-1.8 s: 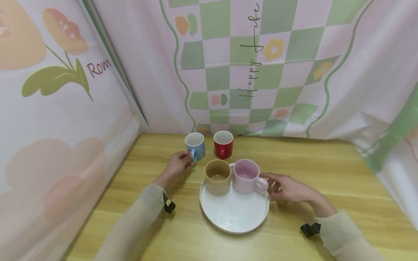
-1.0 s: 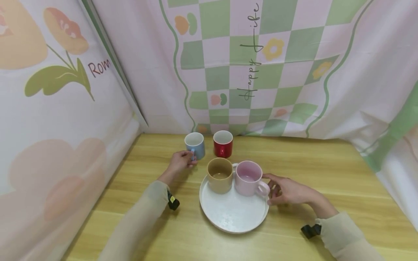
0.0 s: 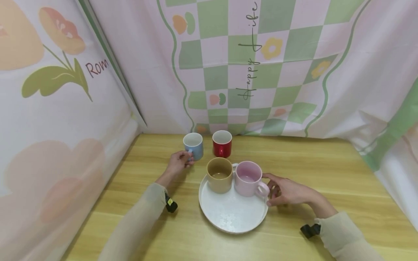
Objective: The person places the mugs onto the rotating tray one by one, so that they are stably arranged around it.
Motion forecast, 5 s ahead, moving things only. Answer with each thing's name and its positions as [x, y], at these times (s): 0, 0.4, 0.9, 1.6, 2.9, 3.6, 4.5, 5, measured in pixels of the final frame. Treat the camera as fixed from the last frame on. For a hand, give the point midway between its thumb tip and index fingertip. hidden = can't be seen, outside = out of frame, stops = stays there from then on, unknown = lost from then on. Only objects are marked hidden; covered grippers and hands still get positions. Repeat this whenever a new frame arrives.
light blue mug: [193, 146] [192, 149] [191, 151] [191, 154] [194, 158] [210, 166] [237, 184] [245, 193]
left hand: [200, 154] [198, 157] [197, 159] [196, 165] [196, 172] [208, 183] [232, 202] [238, 210]

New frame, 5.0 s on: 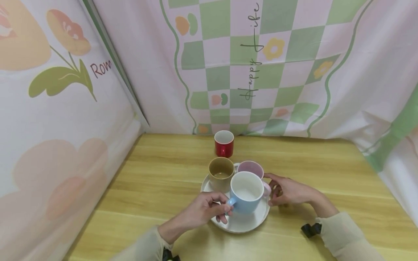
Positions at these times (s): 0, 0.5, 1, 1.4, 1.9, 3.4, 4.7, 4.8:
light blue mug: [246, 192] [251, 201] [253, 205] stops
left hand: [240, 209] [243, 215] [247, 218] [248, 219] [250, 223] [226, 193] [212, 160] [212, 159]

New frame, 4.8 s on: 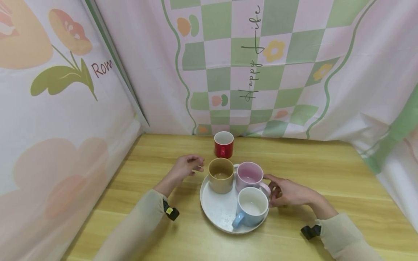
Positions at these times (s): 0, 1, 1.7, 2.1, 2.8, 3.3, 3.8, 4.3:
left hand: [212, 160] [223, 154] [229, 153] [229, 153] [224, 151] [225, 150] [223, 151] [219, 151]

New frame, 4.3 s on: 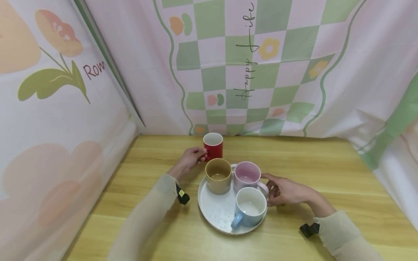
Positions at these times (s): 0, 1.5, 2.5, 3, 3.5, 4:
red mug: [213, 146] [202, 148] [194, 150] [191, 152] [194, 159] [200, 167]
left hand: [215, 151] [202, 154] [193, 158] [189, 160] [189, 170] [192, 177]

